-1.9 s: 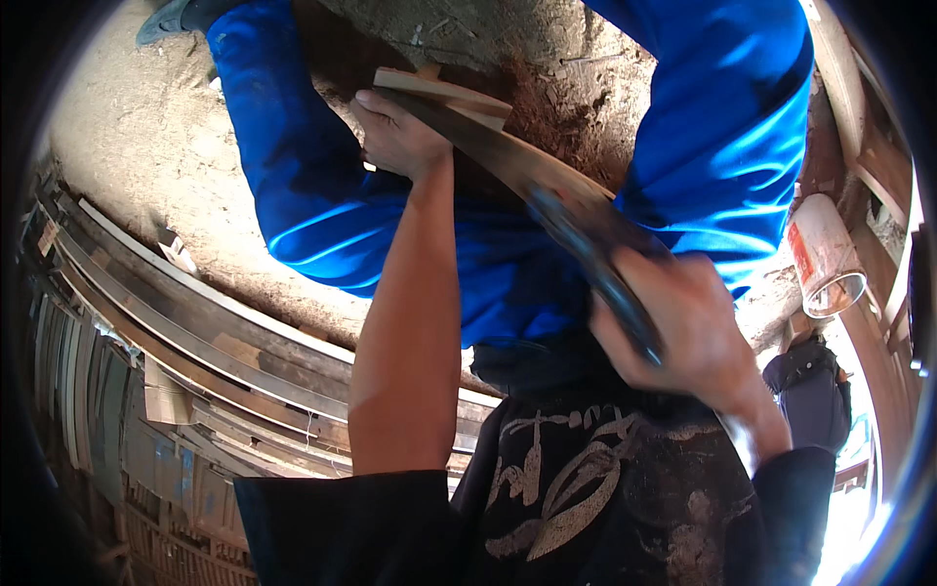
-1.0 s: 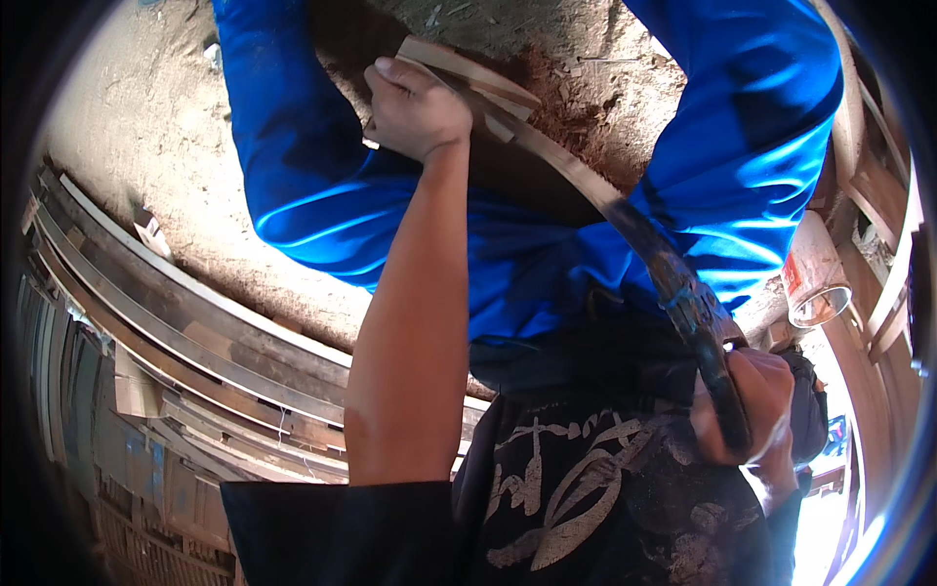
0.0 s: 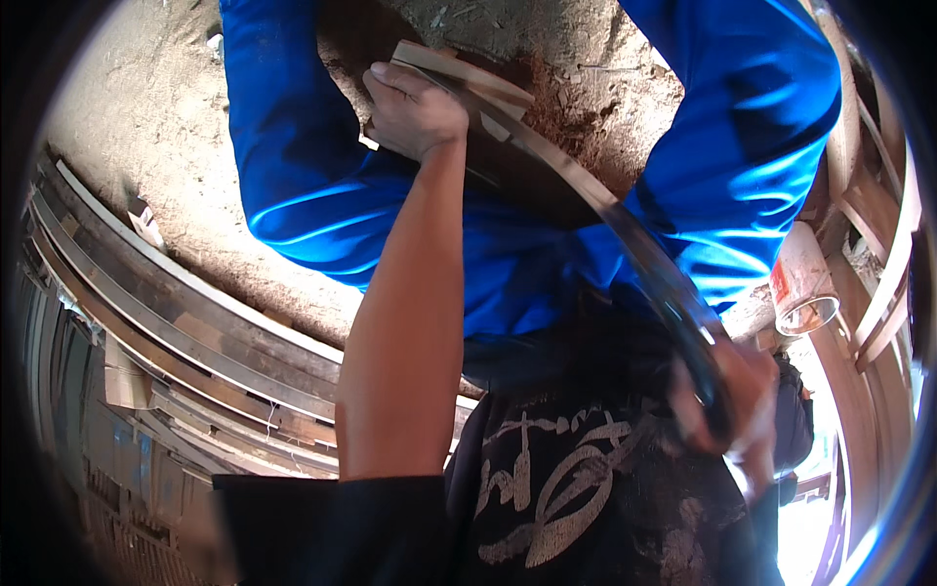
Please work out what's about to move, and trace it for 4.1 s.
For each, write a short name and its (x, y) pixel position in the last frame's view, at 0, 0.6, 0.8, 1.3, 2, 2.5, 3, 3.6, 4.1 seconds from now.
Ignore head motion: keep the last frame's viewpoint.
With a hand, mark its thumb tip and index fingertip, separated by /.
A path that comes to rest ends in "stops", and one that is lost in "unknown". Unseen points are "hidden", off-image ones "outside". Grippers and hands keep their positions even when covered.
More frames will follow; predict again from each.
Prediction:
hand saw with dark handle: (608, 208) (554, 176) (618, 201) (660, 244) (488, 51) (431, 82) (464, 58) (486, 63) (544, 48)
small slotted wooden block: (464, 85) (470, 80) (478, 74) (471, 83) (507, 186) (530, 262) (537, 258) (532, 249) (529, 229)
left hand: (385, 62)/(407, 74) (386, 61)/(409, 72) (392, 51)/(411, 64) (389, 56)/(410, 65) (419, 143)/(448, 138) (489, 227)/(487, 204) (468, 208)/(488, 180) (409, 161)/(467, 144) (477, 197)/(487, 153)
right hand: (671, 358)/(673, 344) (648, 329)/(650, 314) (693, 388)/(704, 391) (766, 469)/(795, 445) (507, 148)/(525, 120) (517, 216)/(522, 194) (515, 181)/(522, 173) (510, 189)/(529, 174) (517, 171)/(533, 155)

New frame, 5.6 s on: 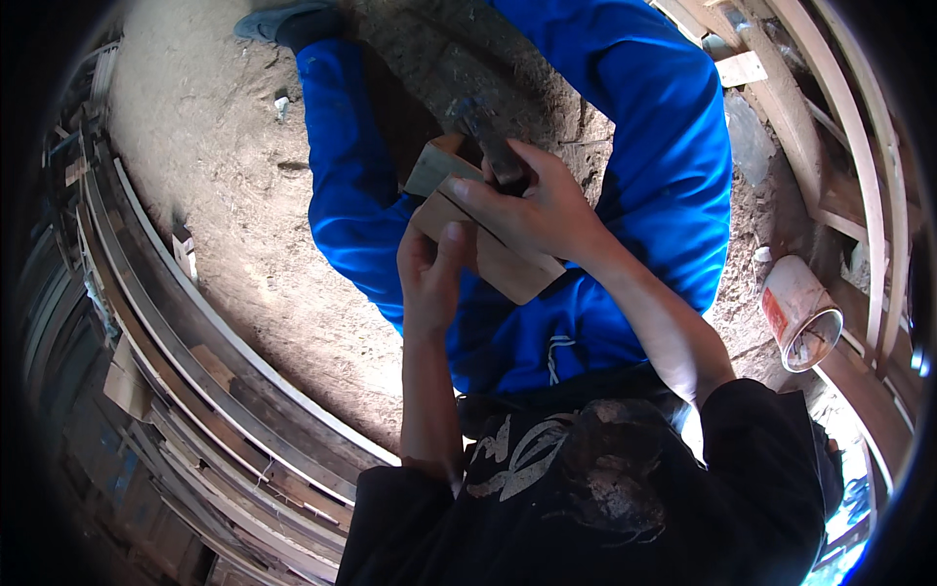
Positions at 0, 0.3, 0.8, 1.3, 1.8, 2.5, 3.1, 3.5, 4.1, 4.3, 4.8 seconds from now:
hand saw with dark handle: (466, 111) (477, 101) (470, 97) (458, 150) (492, 203) (486, 194) (540, 228) (538, 249) (506, 208) (570, 247) (597, 256)
small slotted wooden block: (488, 243) (442, 180) (462, 162) (449, 152) (469, 163) (468, 164) (478, 146) (472, 152) (463, 159) (468, 162) (470, 151)
left hand: (452, 222)/(452, 194) (406, 168)/(405, 153) (427, 152)/(408, 136) (408, 141)/(415, 139) (422, 140)/(423, 145) (412, 137)/(423, 147) (420, 123)/(431, 134) (412, 126)/(426, 135) stops
right hand: (464, 195)/(484, 185) (493, 192)/(514, 183) (522, 194)/(527, 188) (532, 246)/(526, 228) (574, 299)/(563, 282) (527, 290)/(557, 286) (601, 331)/(625, 343) (584, 345)/(609, 352) (572, 299)/(587, 300) (636, 338)/(654, 340) (665, 361)/(686, 368)

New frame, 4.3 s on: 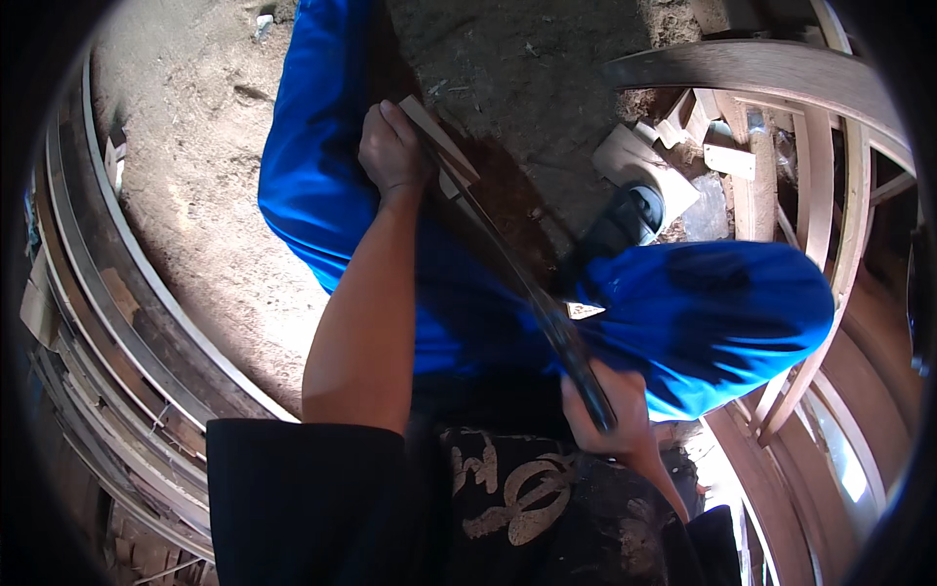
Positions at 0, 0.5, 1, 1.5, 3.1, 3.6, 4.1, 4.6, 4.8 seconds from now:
hand saw with dark handle: (520, 275) (542, 292) (517, 271) (510, 277) (510, 271) (536, 291) (530, 288) (539, 296) (543, 298)
right hand: (559, 377)/(573, 382) (580, 402)/(596, 412) (560, 392)/(576, 403) (547, 400)/(554, 395) (561, 398)/(570, 397) (581, 407)/(582, 396) (567, 406)/(576, 410) (551, 395)/(559, 370) (553, 394)/(563, 387)

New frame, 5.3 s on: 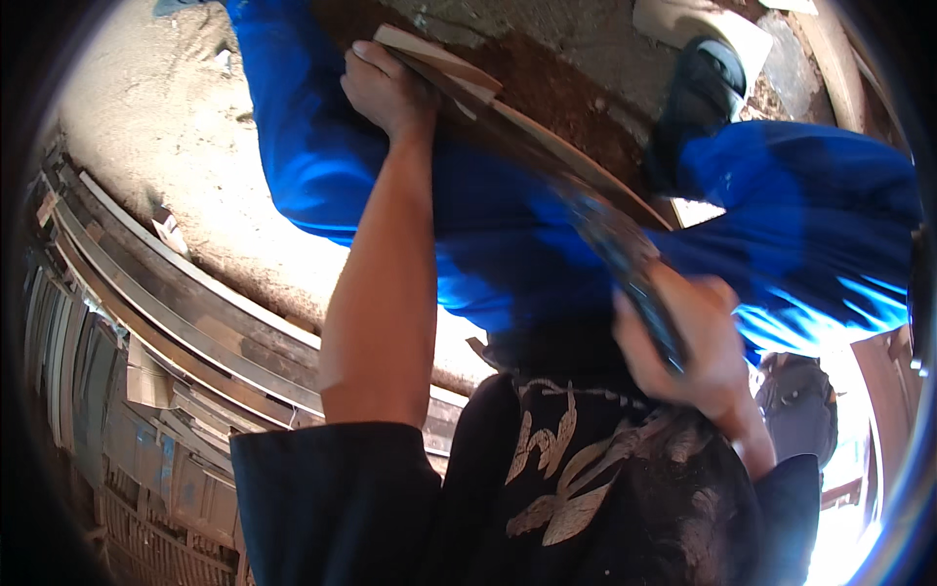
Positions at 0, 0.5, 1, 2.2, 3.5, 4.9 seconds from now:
hand saw with dark handle: (556, 183) (617, 225) (568, 176) (691, 134) (207, 36) (121, 71)
small slotted wooden block: (441, 69) (445, 75) (453, 63) (445, 68) (444, 257) (341, 283)
left hand: (366, 37)/(385, 51) (362, 44)/(386, 56) (360, 46)/(382, 58) (362, 44)/(384, 55) (312, 196)/(370, 164) (231, 323)/(320, 266)
right hand: (647, 333)/(658, 325) (684, 370)/(682, 355) (653, 327)/(648, 322) (757, 341)/(767, 328) (448, 219)/(467, 147) (318, 230)/(320, 177)

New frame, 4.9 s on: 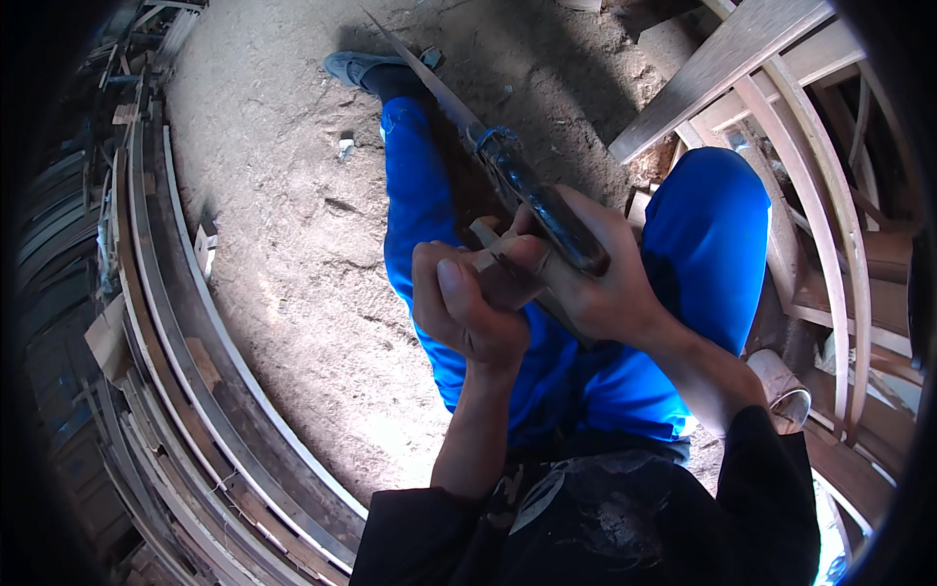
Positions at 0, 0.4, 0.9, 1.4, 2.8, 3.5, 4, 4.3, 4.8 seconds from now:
hand saw with dark handle: (476, 135) (465, 143) (508, 125) (499, 139) (543, 107) (549, 103) (549, 106) (548, 107) (540, 118)
small slotted wooden block: (502, 272) (506, 280) (503, 265) (508, 264) (515, 259) (515, 257) (517, 253) (516, 258) (510, 270)
left hand: (447, 259)/(475, 274) (415, 229)/(464, 242) (478, 254)/(482, 221) (494, 250)/(491, 260) (565, 321)/(539, 273) (548, 303)/(510, 245) (540, 303)/(514, 249) (528, 296)/(511, 254) (452, 267)/(491, 254)
right hand: (512, 246)/(518, 231) (488, 240)/(501, 231) (486, 231)/(520, 213) (491, 246)/(525, 214) (517, 198)/(534, 195) (522, 192)/(541, 191) (522, 198)/(540, 192) (520, 198)/(546, 197) (515, 203)/(535, 206)

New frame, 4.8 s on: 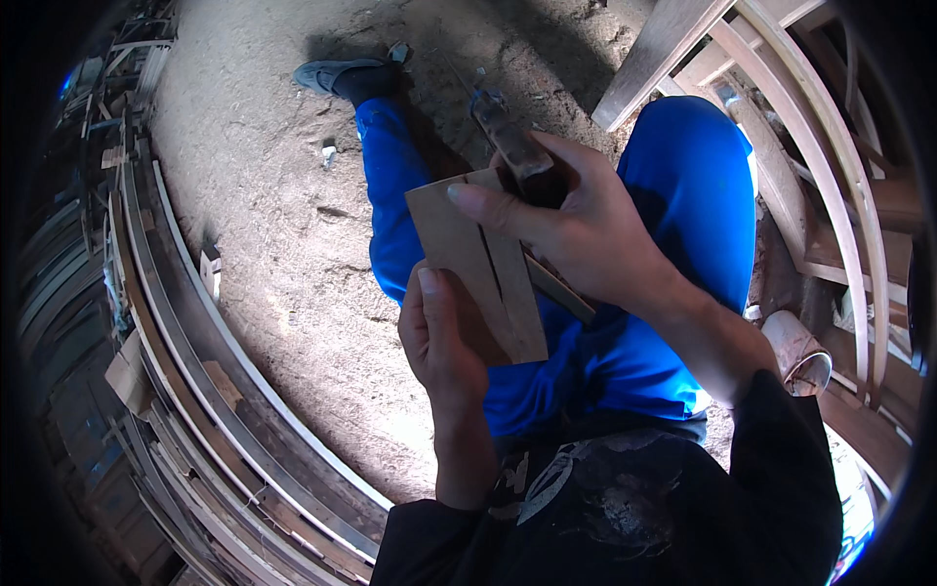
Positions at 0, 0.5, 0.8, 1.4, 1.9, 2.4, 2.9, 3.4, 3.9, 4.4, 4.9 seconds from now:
hand saw with dark handle: (480, 103) (456, 133) (472, 101) (457, 164) (473, 144) (526, 134) (540, 164) (551, 246) (530, 265) (525, 271) (523, 276)
small slotted wooden block: (477, 267) (470, 279) (474, 267) (497, 294) (493, 272) (482, 238) (497, 236) (507, 224) stops
left hand: (420, 271)/(461, 250) (418, 301)/(454, 274) (411, 266)/(439, 242) (406, 259)/(472, 260) (406, 228)/(463, 237) (425, 206)/(438, 218) (445, 206)/(448, 215) (451, 197)/(464, 208) stops
right hand: (464, 199)/(494, 195) (462, 216)/(486, 216) (474, 236)/(501, 200) (501, 287)/(507, 242) (495, 239)/(511, 213) (546, 218)/(556, 209) (574, 256)/(575, 238) (580, 360)/(605, 346) (570, 360)/(589, 352) (560, 358)/(581, 352) (560, 369)/(581, 363)

